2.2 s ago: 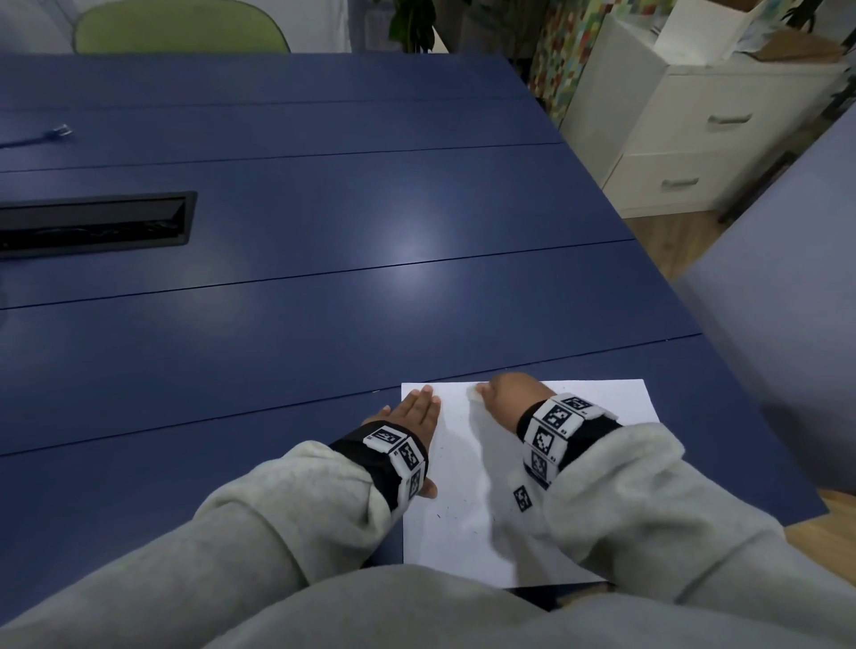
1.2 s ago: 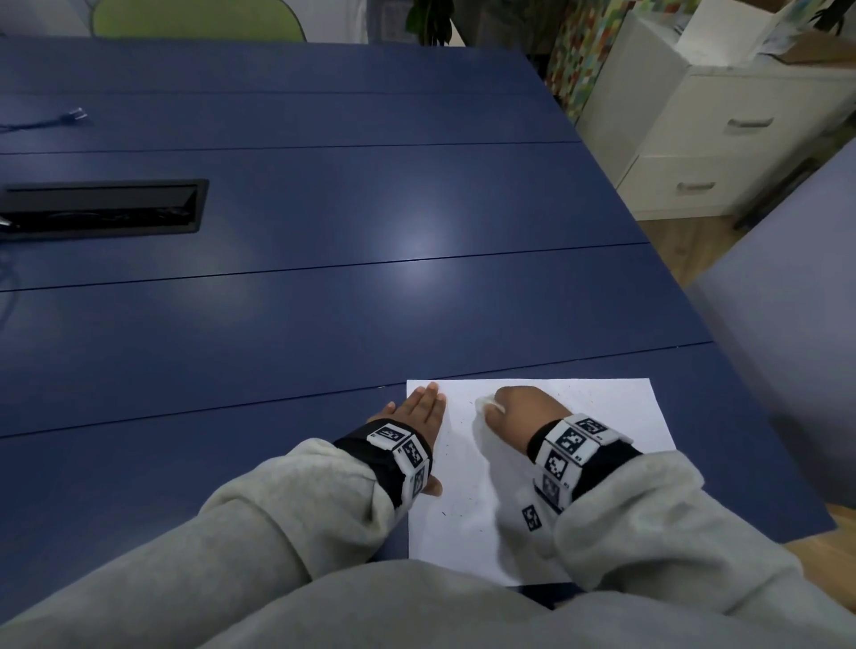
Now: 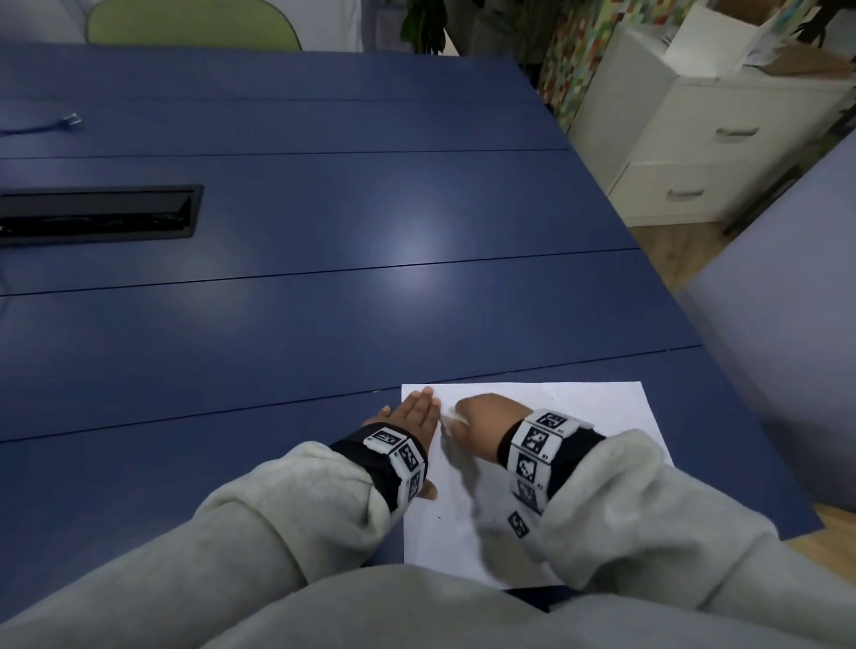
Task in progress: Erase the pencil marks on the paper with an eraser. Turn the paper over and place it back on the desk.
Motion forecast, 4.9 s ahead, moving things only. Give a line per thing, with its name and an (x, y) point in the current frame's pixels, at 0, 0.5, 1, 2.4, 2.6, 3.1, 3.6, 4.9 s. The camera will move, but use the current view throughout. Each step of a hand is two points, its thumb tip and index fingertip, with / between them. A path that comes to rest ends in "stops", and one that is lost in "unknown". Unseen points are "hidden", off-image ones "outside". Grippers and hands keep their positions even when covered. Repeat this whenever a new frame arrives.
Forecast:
white sheet of paper: (535, 479) (535, 479) (535, 479) (535, 479) (535, 479) (535, 479) (547, 485) (555, 490)
small white eraser: (451, 418) (478, 402) (486, 402) (546, 348) (545, 335) (552, 339) stops
left hand: (434, 488)/(435, 395) (434, 489)/(434, 396) (435, 488)/(434, 393) (435, 488)/(436, 395) (435, 489)/(435, 394) (435, 488)/(436, 395) (431, 477)/(407, 398) unknown
right hand: (451, 412)/(466, 425) (476, 395)/(487, 409) (489, 387)/(503, 411) (544, 348)/(547, 362) (536, 331)/(553, 353) (611, 383)/(617, 376) (666, 493)/(675, 478) (667, 509)/(679, 496)

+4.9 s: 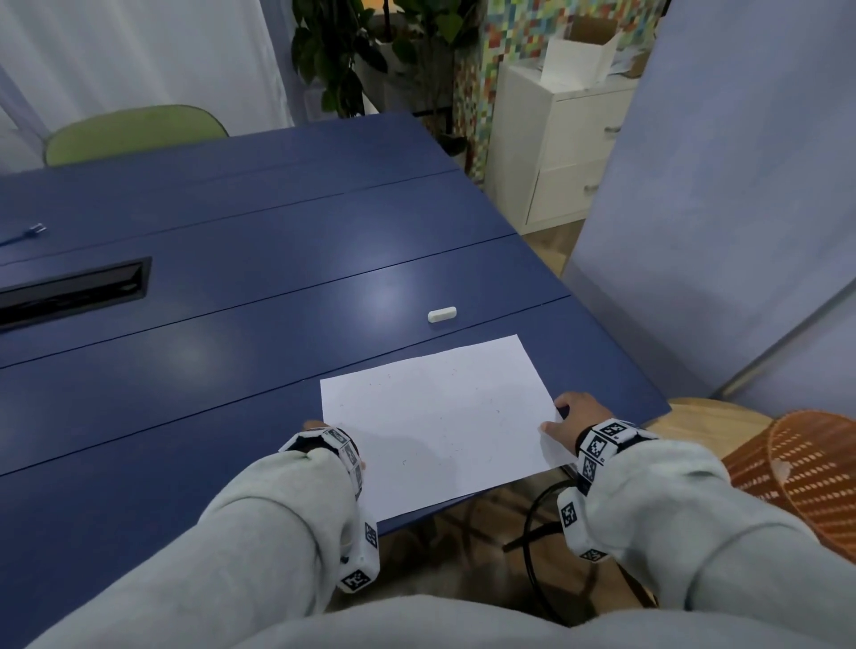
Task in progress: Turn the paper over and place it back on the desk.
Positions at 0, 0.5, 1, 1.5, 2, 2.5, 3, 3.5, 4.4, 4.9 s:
white sheet of paper: (441, 420) (447, 421) (445, 420) (456, 424) (458, 389) (464, 384) (456, 383) (454, 378) (462, 385) (460, 369)
right hand: (543, 422)/(555, 412) (541, 420)/(552, 405) (533, 410)/(550, 403) (553, 397)/(551, 406) (554, 371)/(559, 384) (569, 399)/(584, 411) (570, 409)/(594, 426) (576, 421)/(589, 431) (574, 420)/(575, 412) (575, 411)/(576, 398)

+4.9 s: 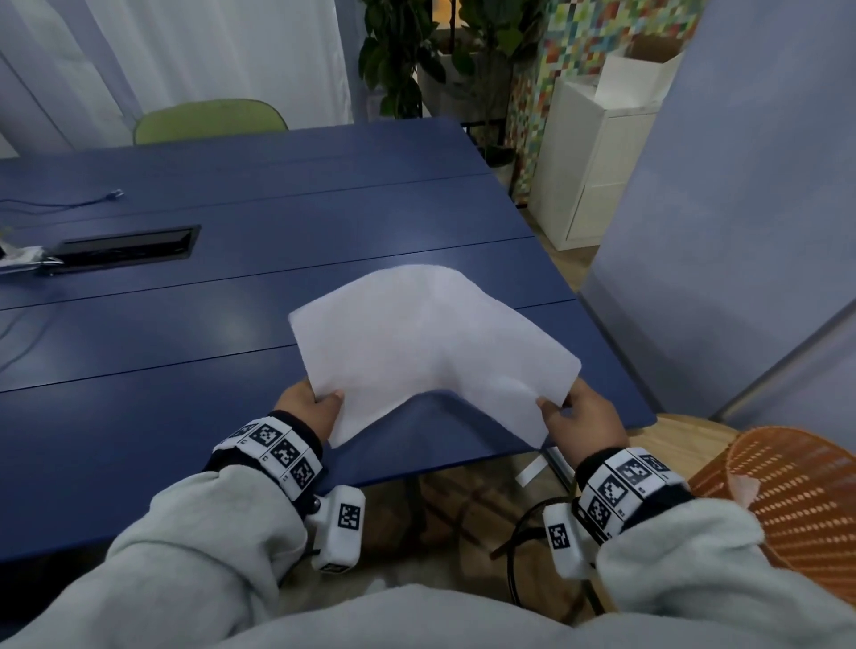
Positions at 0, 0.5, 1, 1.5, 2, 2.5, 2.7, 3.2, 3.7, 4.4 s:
white sheet of paper: (432, 337) (439, 343) (444, 340) (443, 339) (427, 348) (413, 344) (410, 346) (404, 352) stops
left hand: (335, 392)/(326, 389) (335, 379)/(330, 376) (332, 379)/(334, 375) (330, 367)/(334, 365) (325, 378)/(331, 377) (324, 374)/(327, 366) (323, 369)/(332, 361) (317, 369)/(330, 366) stops
right hand: (542, 396)/(549, 387) (549, 389)/(554, 389) (556, 385)/(560, 384) (549, 377)/(551, 373) (539, 367)/(556, 333) (428, 311)/(448, 276) (407, 320)/(422, 284) (402, 328)/(420, 294) (387, 351)/(389, 314) (375, 392)/(367, 355)

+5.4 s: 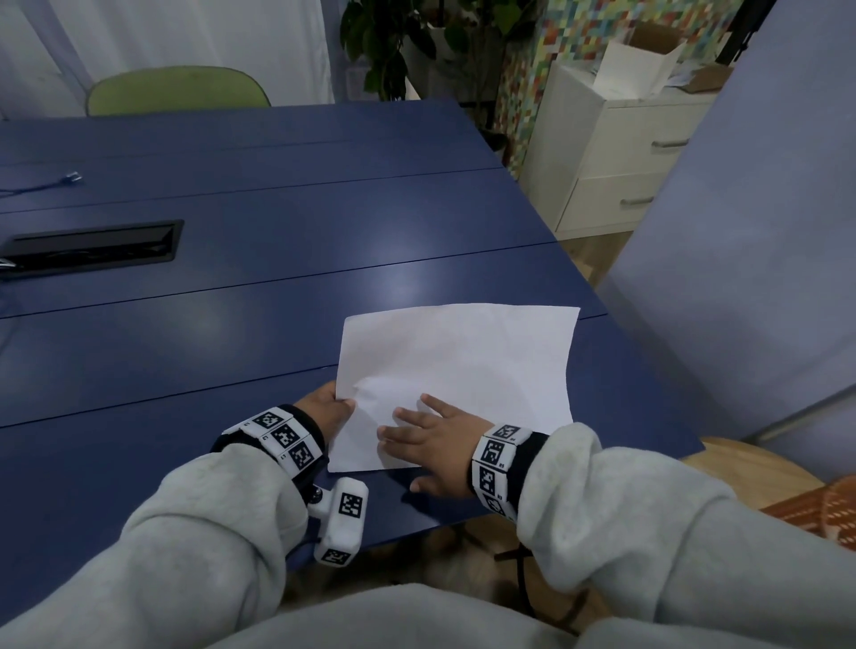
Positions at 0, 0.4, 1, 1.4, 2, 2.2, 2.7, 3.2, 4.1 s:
white sheet of paper: (453, 383) (453, 385) (447, 384) (455, 381) (476, 358) (473, 369) (465, 369) (481, 360) (421, 290)
left hand: (346, 405)/(361, 394) (350, 404)/(364, 392) (344, 401)/(354, 391) (342, 405)/(350, 393) (357, 390)/(350, 379) (371, 413)/(353, 398) (367, 424)/(351, 409) (364, 393)/(367, 383) (313, 331)/(315, 300)
right hand: (408, 479)/(377, 436) (417, 481)/(390, 439) (492, 414)/(488, 365) (559, 374)/(581, 348) (605, 387)/(609, 378) (596, 406)/(595, 392) (598, 402)/(594, 390) (609, 377)/(606, 380) (544, 304)/(550, 284)

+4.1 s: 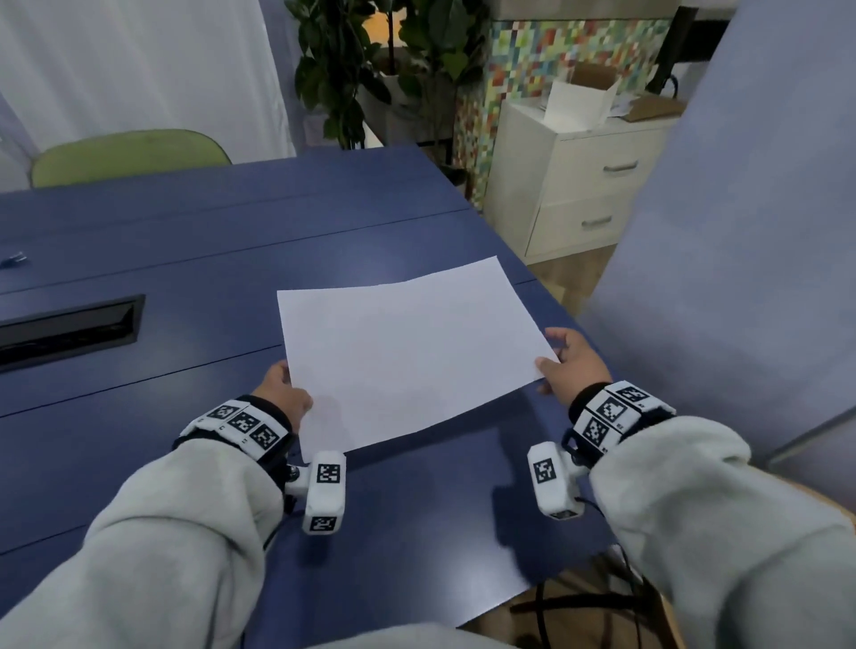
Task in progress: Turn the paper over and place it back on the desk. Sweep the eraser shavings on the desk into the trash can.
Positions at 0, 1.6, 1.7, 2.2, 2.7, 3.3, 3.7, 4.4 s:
white sheet of paper: (411, 351) (379, 345) stops
left hand: (300, 409)/(299, 373) (362, 418)/(333, 400) (370, 455)/(334, 436) unknown
right hand: (541, 356)/(543, 334) (589, 545)/(575, 517) (611, 616)/(590, 590) unknown

